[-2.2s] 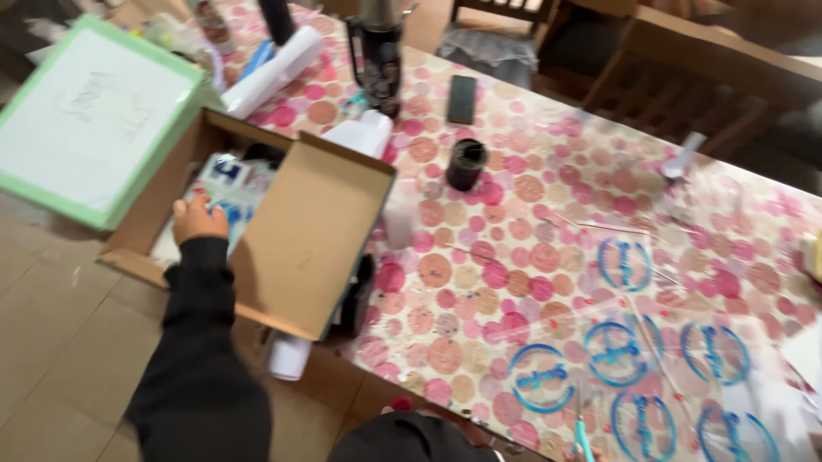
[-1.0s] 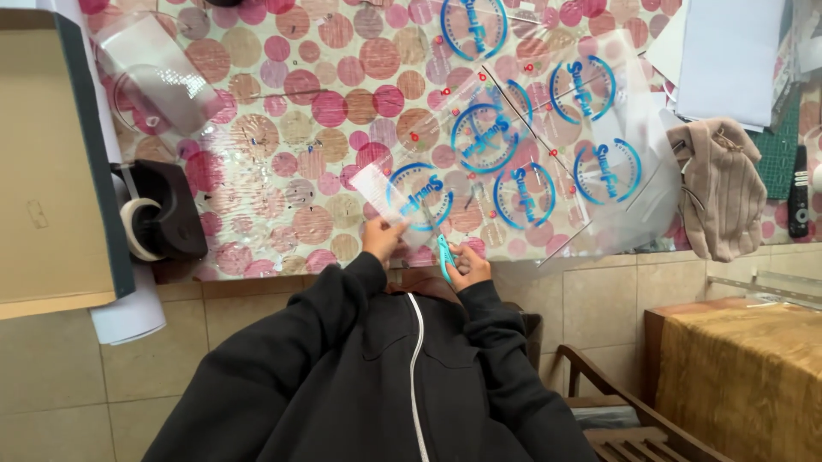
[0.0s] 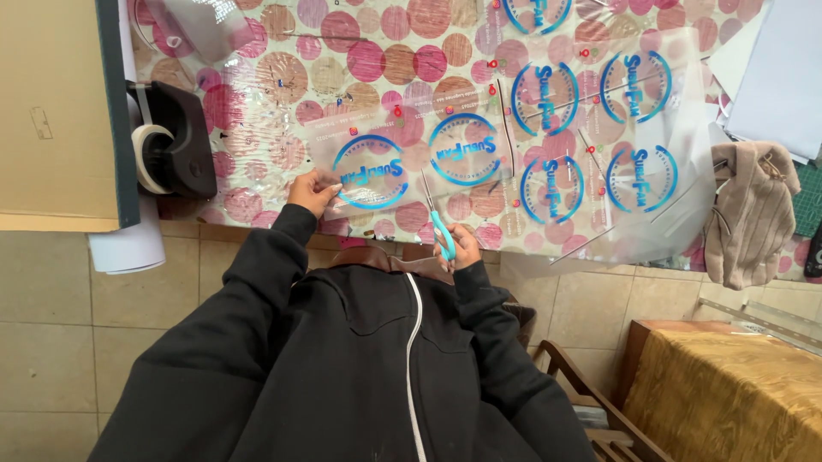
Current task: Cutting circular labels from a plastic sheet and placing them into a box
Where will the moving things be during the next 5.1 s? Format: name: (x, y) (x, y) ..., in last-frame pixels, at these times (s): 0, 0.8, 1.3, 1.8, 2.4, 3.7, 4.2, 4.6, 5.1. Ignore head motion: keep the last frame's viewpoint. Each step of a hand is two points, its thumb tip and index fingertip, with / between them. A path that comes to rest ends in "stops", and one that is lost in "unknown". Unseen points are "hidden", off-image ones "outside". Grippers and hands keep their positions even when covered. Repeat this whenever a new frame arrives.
teal-handled scissors: (438, 225) (434, 227) (433, 219) (433, 210) (434, 197) (433, 192) (450, 199) (458, 213) (501, 214)
clear label with blue round logo: (370, 172) (366, 172) (370, 181) (373, 188) (376, 193) (305, 201) outside outside outside
clear label with blue round logo: (464, 149) (462, 152) (465, 160) (469, 165) (472, 174) stops
left hand: (343, 189)/(342, 182) (337, 187)/(337, 182) (341, 196)/(341, 188) (343, 201)/(343, 194) (345, 208)/(346, 201) (260, 211)/(267, 195) outside outside (39, 164)/outside
right hand: (438, 233)/(437, 231) (432, 236)/(436, 231) (431, 228)/(435, 222) (430, 216)/(433, 213) (432, 203)/(429, 202) (432, 202)/(434, 196) (447, 212)/(451, 212) (453, 222)/(458, 224) (495, 231)/(506, 221)

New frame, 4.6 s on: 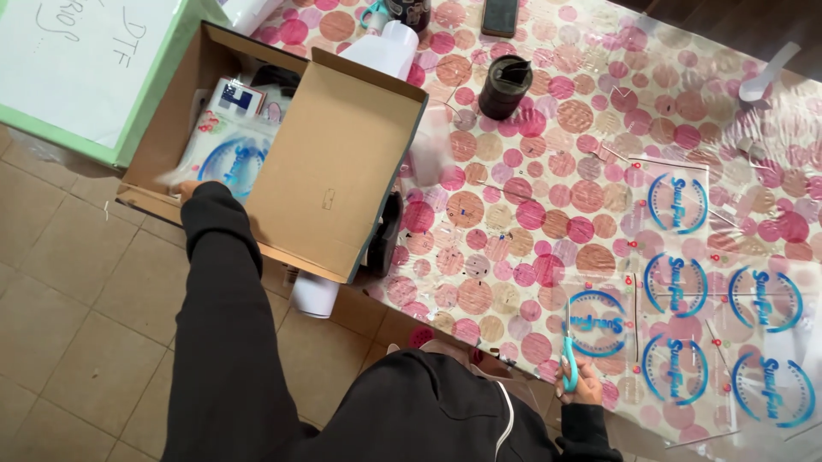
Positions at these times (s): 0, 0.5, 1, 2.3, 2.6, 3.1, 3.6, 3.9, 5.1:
teal-handled scissors: (569, 353) (604, 369) (608, 369) (548, 377) (550, 376) (549, 377) (549, 374) (548, 373) (558, 372)
clear label with blue round logo: (234, 167) (215, 171) hidden hidden hidden hidden hidden hidden hidden
clear label with blue round logo: (595, 323) (595, 323) (595, 323) (536, 297) (538, 297) (530, 301) (528, 307) (533, 313) (521, 337)
left hand: (203, 185)/(165, 189) (268, 212)/(237, 196) (520, 345)/(512, 334) (485, 302)/(484, 295) (486, 303)/(484, 297) (476, 303)/(475, 299) (473, 306)/(471, 301) (475, 315)/(474, 310) (464, 330)/(464, 324)
right hand: (564, 360)/(566, 364) (595, 384)/(608, 378) (603, 382)/(614, 378) (546, 385)/(545, 381) (549, 382)/(546, 381) (548, 382)/(547, 381) (547, 381)/(546, 379) (544, 379)/(544, 378) (553, 376)/(553, 376)

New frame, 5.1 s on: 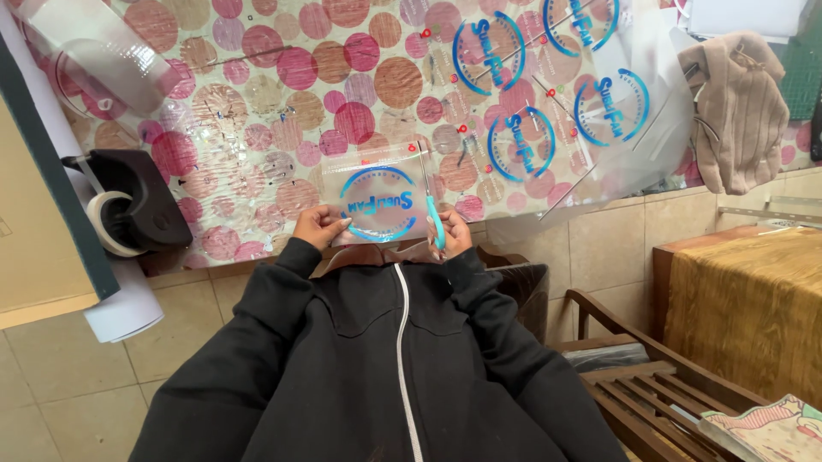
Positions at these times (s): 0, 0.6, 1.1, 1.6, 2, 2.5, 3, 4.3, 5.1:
teal-handled scissors: (433, 212) (431, 212) (429, 213) (431, 210) (430, 211) (431, 211) (429, 208) (447, 192) (469, 170)
clear label with blue round logo: (378, 204) (376, 199) (372, 199) (372, 198) (373, 198) (375, 200) (376, 202) (325, 211) outside
left hand: (344, 221)/(341, 215) (351, 208)/(342, 196) (349, 208)/(344, 194) (346, 206)/(341, 192) (348, 207)/(342, 192) (347, 208)/(342, 194) (348, 210)/(344, 197) (301, 218)/(296, 200) outside
right hand: (429, 219)/(432, 218) (429, 220)/(429, 217) (427, 225)/(427, 213) (432, 218)/(431, 213) (428, 218)/(426, 214) (428, 218)/(427, 214) (425, 216)/(427, 211) (442, 199)/(446, 196) (458, 197)/(461, 177)

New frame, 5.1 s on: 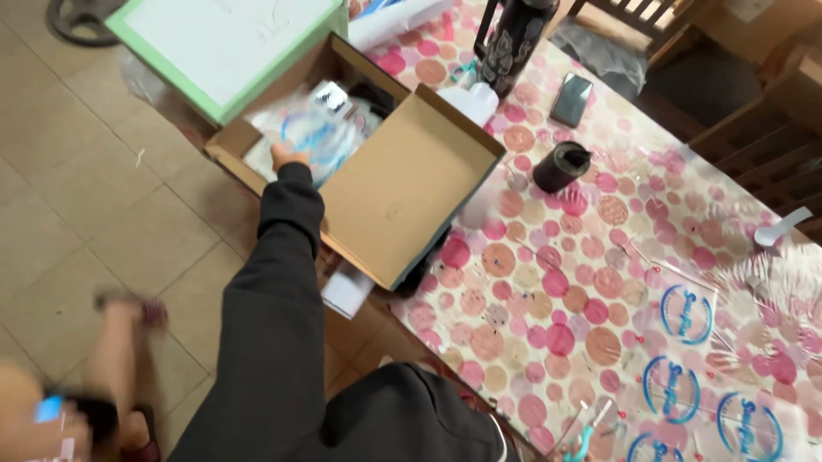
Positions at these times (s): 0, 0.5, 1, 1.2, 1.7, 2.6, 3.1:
teal-handled scissors: (586, 439) (563, 450) outside outside outside outside outside
thin plastic offcut strip: (566, 417) (566, 417) (566, 417) (565, 409) (564, 404) (508, 188) (502, 180)
left hand: (308, 151)/(282, 137) (269, 111)/(268, 111) (490, 352)/(501, 341) (519, 436)/(561, 404) (531, 437)/(557, 422) (502, 213)/(515, 197) outside
right hand: (560, 449)/(572, 437) (541, 455)/(560, 454) outside outside outside outside outside

